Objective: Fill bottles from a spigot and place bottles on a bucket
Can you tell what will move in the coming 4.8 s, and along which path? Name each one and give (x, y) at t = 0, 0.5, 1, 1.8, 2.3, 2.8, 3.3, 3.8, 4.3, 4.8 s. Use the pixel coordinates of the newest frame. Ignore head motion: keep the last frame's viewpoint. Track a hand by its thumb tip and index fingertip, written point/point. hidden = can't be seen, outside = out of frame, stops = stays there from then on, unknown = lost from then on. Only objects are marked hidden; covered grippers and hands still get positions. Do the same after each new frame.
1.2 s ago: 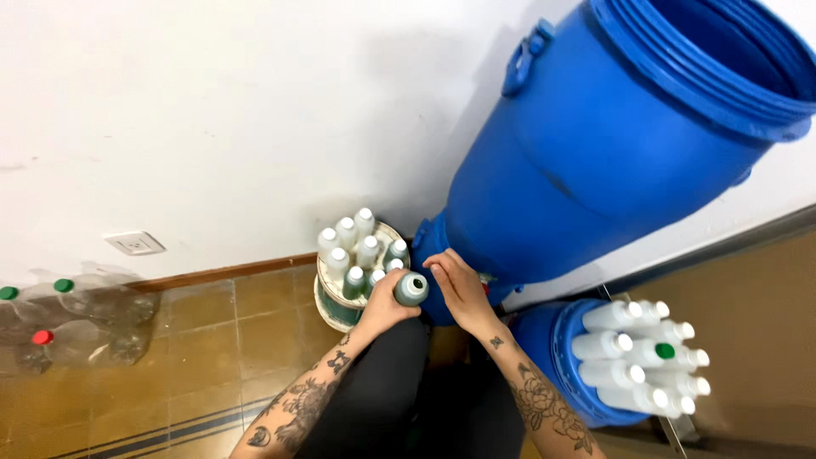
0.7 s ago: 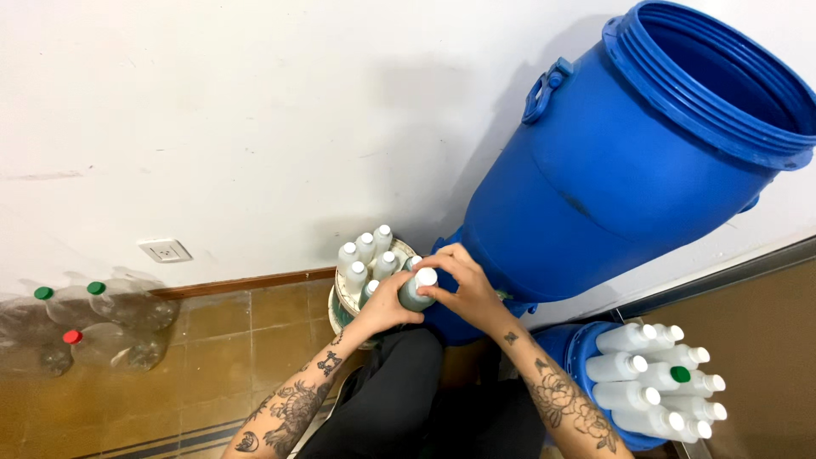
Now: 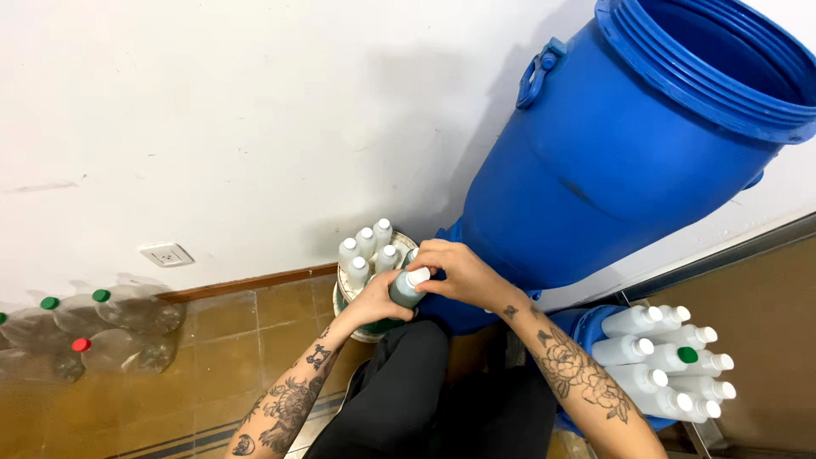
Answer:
plastic bottle of green liquid: (407, 289) (403, 280) (395, 266) (402, 204) (410, 236) (408, 251) (419, 244) stops
white bottle cap: (420, 275) (409, 264) (405, 254) (410, 200) (414, 212) (418, 224) (422, 235) stops
empty translucent plastic bottle: (383, 233) (383, 233) (383, 233) hidden hidden (372, 214) (416, 287) (488, 355) (493, 397) (474, 339)
white bottle cap: (384, 223) (384, 223) (384, 223) hidden hidden (377, 203) (431, 272) (482, 319) (548, 379) (568, 368)
left hand: (414, 319)/(418, 283) (407, 308)/(410, 275) (402, 294)/(402, 262) (414, 226)/(407, 199) (391, 248)/(387, 229) (383, 228)/(372, 200) (426, 301)/(426, 263) (494, 385)/(494, 354) (505, 420)/(515, 400) (495, 355)/(482, 326)
right hand: (413, 291)/(414, 274) (409, 245)/(412, 260) (411, 233)/(416, 241) (411, 202)/(416, 192) (414, 241)/(418, 229) (409, 250)/(416, 241) (417, 281)/(431, 274) (509, 357)/(503, 351) (532, 384)/(535, 379) (554, 370)/(556, 374)

